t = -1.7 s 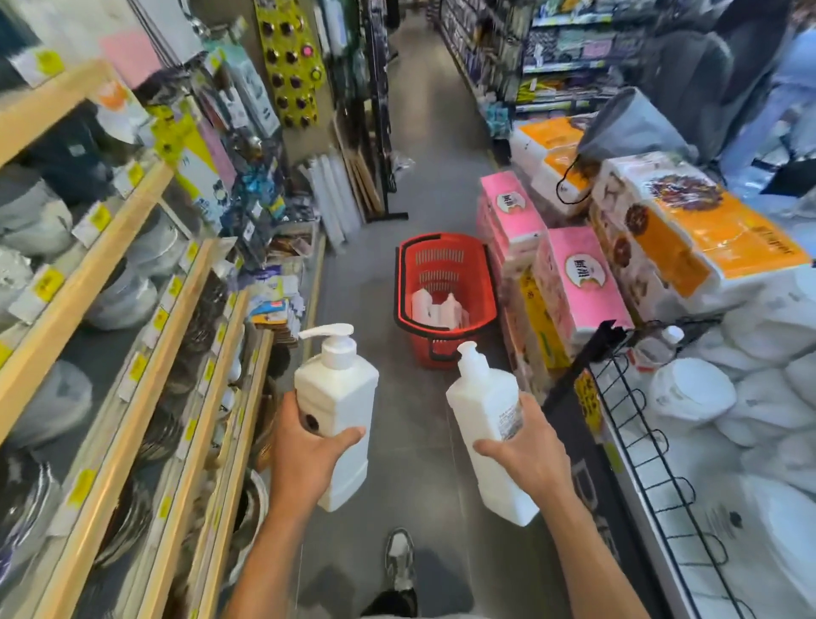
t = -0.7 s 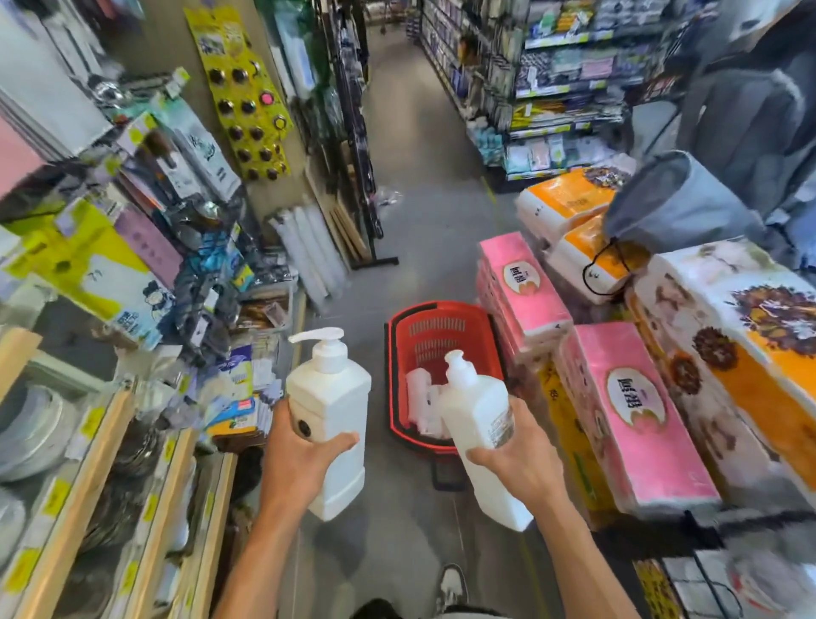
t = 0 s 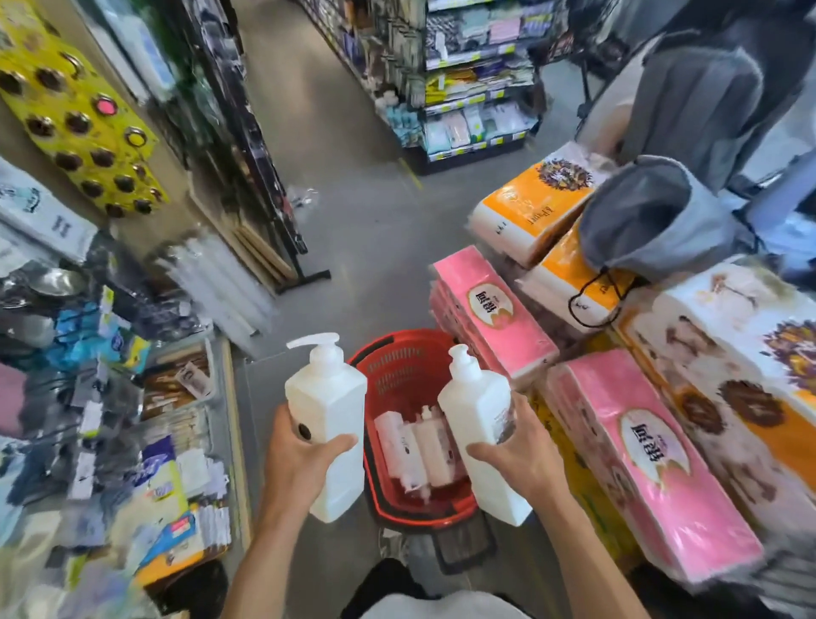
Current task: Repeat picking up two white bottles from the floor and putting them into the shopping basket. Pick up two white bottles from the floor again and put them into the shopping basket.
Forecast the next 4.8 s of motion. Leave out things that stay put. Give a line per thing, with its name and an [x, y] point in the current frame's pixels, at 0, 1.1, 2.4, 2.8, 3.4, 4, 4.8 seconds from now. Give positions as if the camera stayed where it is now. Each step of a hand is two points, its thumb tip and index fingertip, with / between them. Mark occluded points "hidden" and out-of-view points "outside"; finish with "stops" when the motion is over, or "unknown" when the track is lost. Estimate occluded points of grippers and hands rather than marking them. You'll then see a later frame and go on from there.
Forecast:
white pump bottle: [328, 431] [413, 445] [398, 394] hidden hidden hidden hidden
white pump bottle: [485, 438] [448, 423] [426, 457] [426, 457] hidden hidden hidden
left hand: [356, 443]/[311, 408] [426, 434]/[403, 429] [457, 325]/[472, 300] [538, 354]/[569, 327] outside unknown
right hand: [468, 449]/[497, 397] [438, 430]/[457, 419] [496, 361]/[511, 343] [587, 406]/[630, 385] unknown

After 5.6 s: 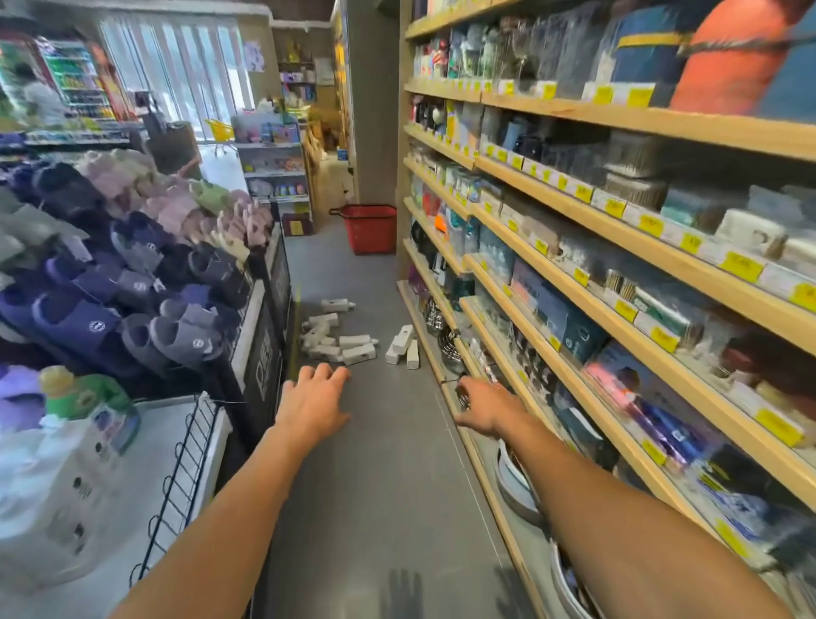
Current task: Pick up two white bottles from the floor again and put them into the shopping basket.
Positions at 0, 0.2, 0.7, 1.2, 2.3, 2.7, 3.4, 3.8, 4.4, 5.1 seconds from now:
left hand: [350, 412]/[346, 372] [345, 359]/[345, 324] [335, 316]/[331, 289] [316, 290]/[317, 268] [349, 230]/[348, 218] [347, 225]/[346, 213] [346, 211]/[345, 204] [351, 219]/[349, 212] [350, 243]/[347, 241] [361, 340]/[356, 336]
right hand: [454, 419]/[457, 391] [446, 377]/[449, 354] [439, 313]/[441, 300] [416, 274]/[418, 266] [414, 224]/[415, 219] [404, 223]/[406, 220] [394, 214]/[396, 211] [385, 220]/[385, 218] [381, 249]/[383, 250] [394, 330]/[408, 328]

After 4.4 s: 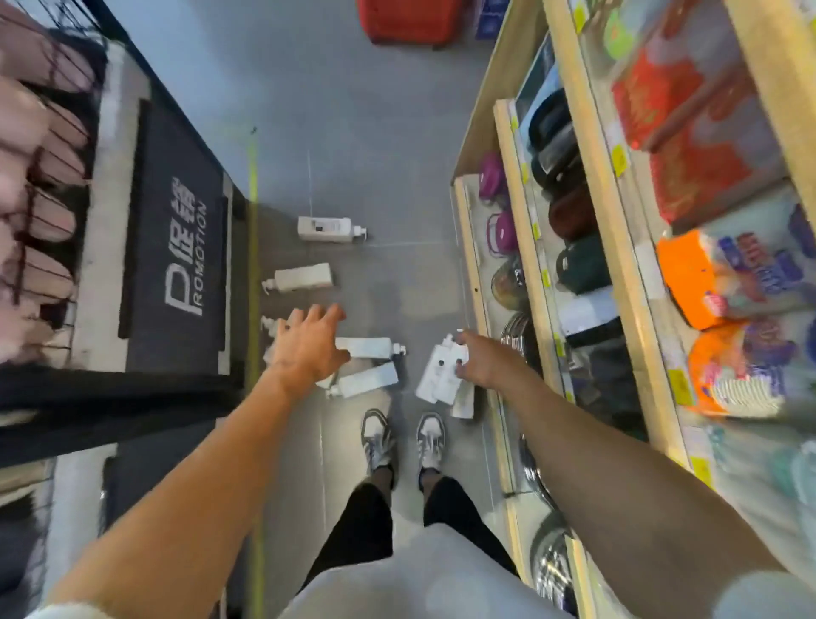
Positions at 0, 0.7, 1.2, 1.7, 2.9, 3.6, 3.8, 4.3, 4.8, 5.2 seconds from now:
white pump bottle: [367, 380] [367, 380] [374, 376] [334, 330] outside hidden hidden hidden hidden hidden
white pump bottle: [450, 373] [450, 373] [456, 369] [433, 345] outside hidden hidden hidden hidden hidden
left hand: [349, 354]/[340, 318] [376, 396]/[368, 373] [378, 384]/[373, 364] [354, 341]/[316, 324] outside unknown
right hand: [454, 375]/[458, 349] [440, 373]/[467, 364] [440, 365]/[458, 364] [415, 347]/[441, 335] outside unknown

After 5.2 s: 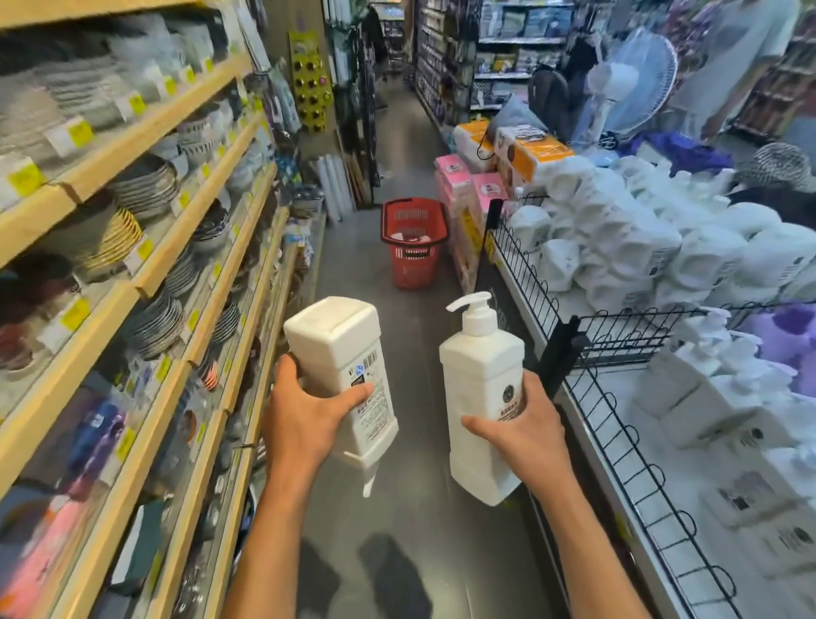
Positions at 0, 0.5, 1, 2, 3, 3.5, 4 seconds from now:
white pump bottle: [344, 383] [374, 288] [345, 232] [337, 156] [346, 122] [355, 107] [359, 98]
white pump bottle: [483, 408] [479, 290] [434, 229] [424, 163] [410, 135] [416, 123] [411, 111]
left hand: [373, 389]/[322, 358] [392, 291]/[356, 265] [359, 232]/[329, 213] [348, 158]/[326, 145] [355, 122]/[339, 116] [362, 105]/[347, 102] [366, 94]/[355, 94]
right hand: [465, 422]/[499, 379] [467, 299]/[493, 265] [424, 234]/[447, 209] [414, 165]/[435, 154] [401, 135]/[419, 128] [409, 124]/[424, 117] [404, 112]/[420, 107]

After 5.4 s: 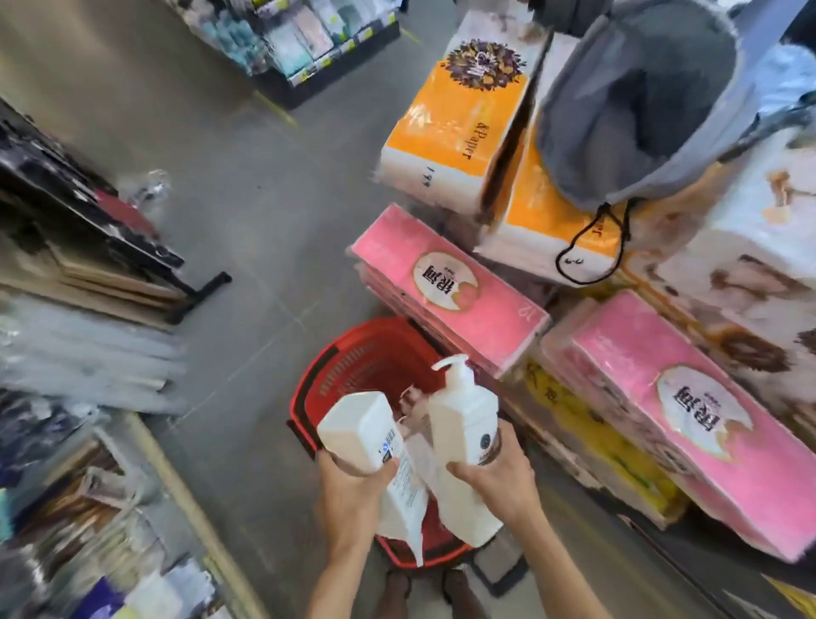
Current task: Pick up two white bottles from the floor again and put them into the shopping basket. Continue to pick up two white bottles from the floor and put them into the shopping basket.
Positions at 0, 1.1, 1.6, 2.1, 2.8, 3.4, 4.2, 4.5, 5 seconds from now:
white pump bottle: [377, 467] [407, 452] hidden hidden hidden hidden hidden hidden hidden
white pump bottle: [464, 459] [433, 431] hidden hidden hidden hidden hidden hidden hidden
left hand: [399, 461]/[350, 450] [388, 441]/[382, 426] unknown
right hand: [449, 468]/[482, 423] [442, 439]/[446, 409] [585, 505]/[605, 471] outside unknown

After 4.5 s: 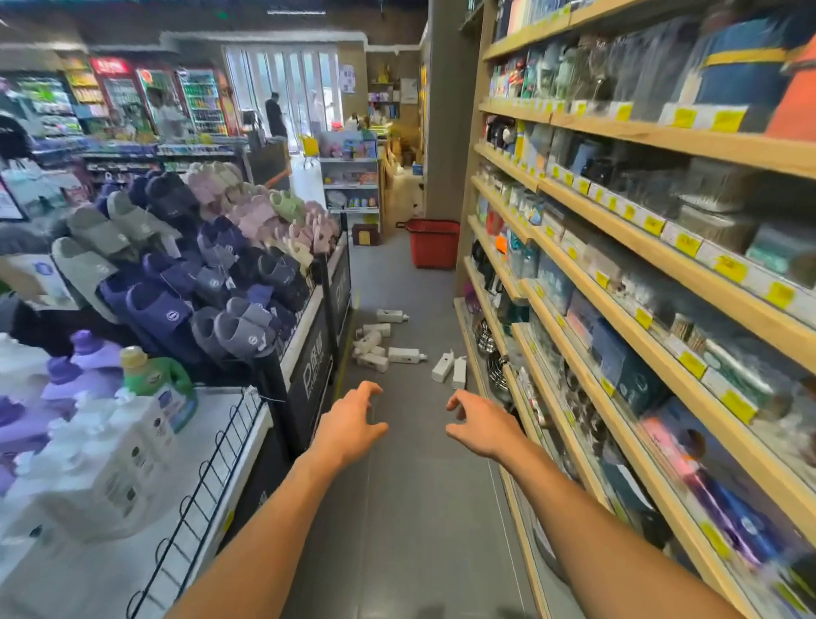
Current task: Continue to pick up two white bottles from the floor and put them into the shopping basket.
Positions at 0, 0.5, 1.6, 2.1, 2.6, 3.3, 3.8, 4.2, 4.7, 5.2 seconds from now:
left hand: [387, 424]/[380, 392] [406, 345]/[400, 325] [399, 269]/[396, 261] [408, 253]/[407, 247] [402, 244]/[401, 238] [403, 228]/[403, 223] [403, 248]/[403, 244] [400, 301]/[398, 298] [404, 353]/[405, 344] [406, 350]/[406, 344]
right hand: [448, 425]/[449, 408] [455, 353]/[457, 343] [448, 280]/[448, 277] [447, 257]/[450, 255] [442, 251]/[444, 250] [432, 235]/[436, 234] [432, 263]/[435, 264] [429, 317]/[434, 321] [432, 358]/[446, 360] [436, 362]/[449, 363]

